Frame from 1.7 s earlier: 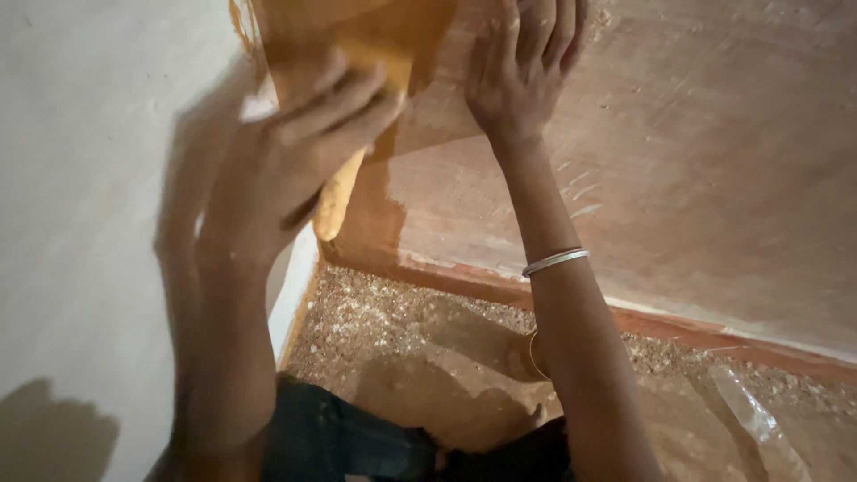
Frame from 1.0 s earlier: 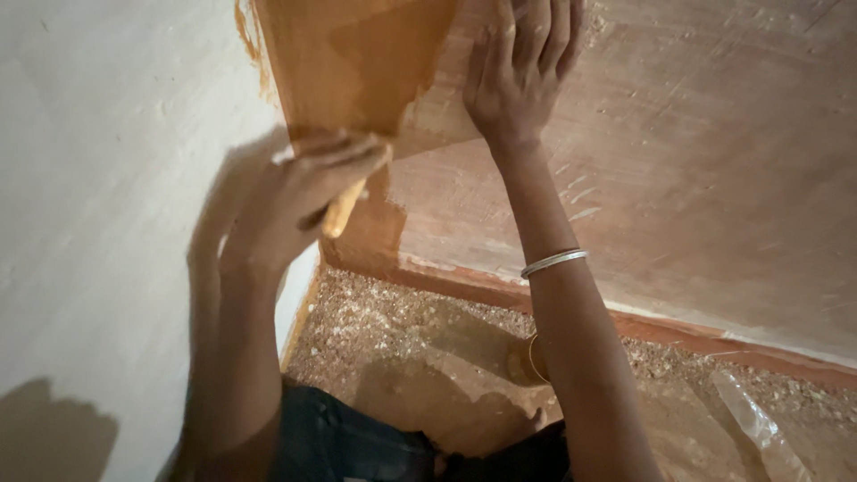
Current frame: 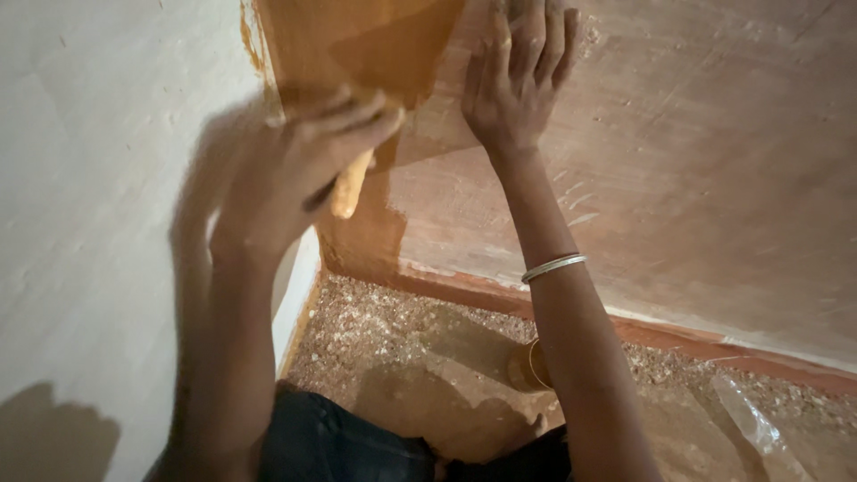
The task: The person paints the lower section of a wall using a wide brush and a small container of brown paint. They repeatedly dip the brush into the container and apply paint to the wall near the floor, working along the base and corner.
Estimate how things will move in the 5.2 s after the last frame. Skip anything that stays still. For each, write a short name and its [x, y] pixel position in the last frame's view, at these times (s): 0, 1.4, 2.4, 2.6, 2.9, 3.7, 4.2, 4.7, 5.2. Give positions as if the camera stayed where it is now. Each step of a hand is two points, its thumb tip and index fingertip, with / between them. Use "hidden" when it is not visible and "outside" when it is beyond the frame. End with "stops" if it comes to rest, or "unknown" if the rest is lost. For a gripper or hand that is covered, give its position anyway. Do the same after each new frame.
wide paint brush: [364, 137] [366, 130] [355, 166] [358, 174] [362, 84] [356, 91] [349, 204] [359, 62] [351, 181]
left hand: [329, 146]/[398, 114] [349, 144]/[397, 125] [318, 180]/[386, 156] [322, 188]/[387, 148] [359, 59]/[401, 33] [356, 67]/[403, 44] [310, 233]/[369, 195] [367, 41]/[414, 6] [310, 207]/[386, 165]

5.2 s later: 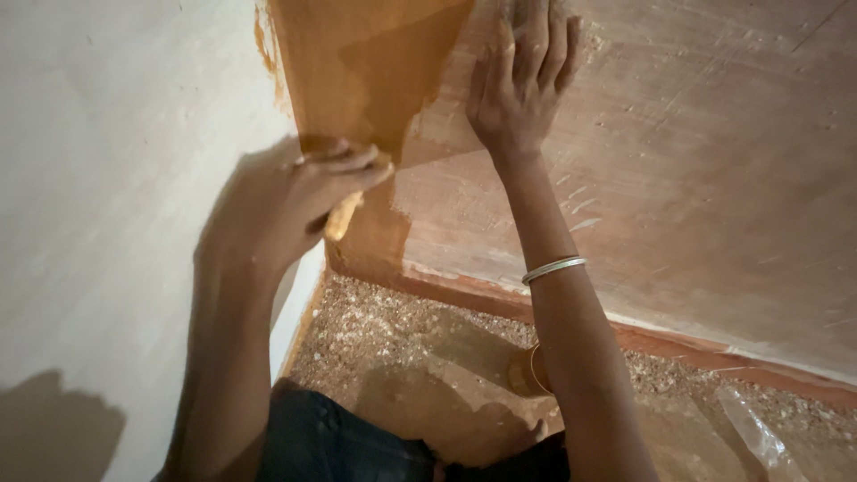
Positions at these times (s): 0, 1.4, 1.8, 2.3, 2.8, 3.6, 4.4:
wide paint brush: [358, 181] [534, 335] [591, 329] [559, 359] [558, 362] [602, 373] [615, 382]
small paint can: [528, 371] [528, 371] [528, 371] [538, 372] [539, 367] stops
left hand: [317, 206]/[391, 166] [515, 312]/[567, 291] [577, 353]/[606, 299] [518, 373]/[509, 351] [521, 369]/[522, 346] [519, 369]/[518, 351] [521, 370]/[522, 356]
right hand: [493, 47]/[507, 7] [537, 316]/[552, 302] [567, 334]/[582, 326] [546, 355]/[552, 347] [550, 360]/[550, 360] [599, 364]/[600, 365] [615, 375]/[617, 377]

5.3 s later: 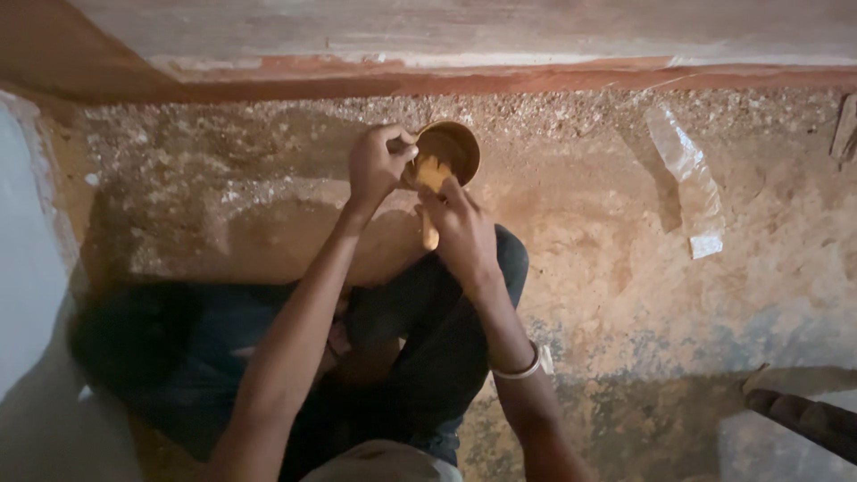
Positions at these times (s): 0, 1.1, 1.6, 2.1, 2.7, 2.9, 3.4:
wide paint brush: [431, 198] [488, 178] [519, 179] [466, 122] [372, 165] [298, 158] hidden
small paint can: [443, 154] [441, 158] [440, 156] [440, 162] [430, 179] stops
left hand: [415, 149]/[411, 143] [412, 150]/[411, 144] [413, 151]/[409, 148] [414, 153]/[414, 144] [150, 54]/[132, 23] outside unknown
right hand: [422, 210]/[420, 191] [484, 189]/[486, 175] [515, 184]/[516, 173] [465, 117]/[469, 109] [397, 184]/[386, 174] [295, 164]/[290, 156] unknown

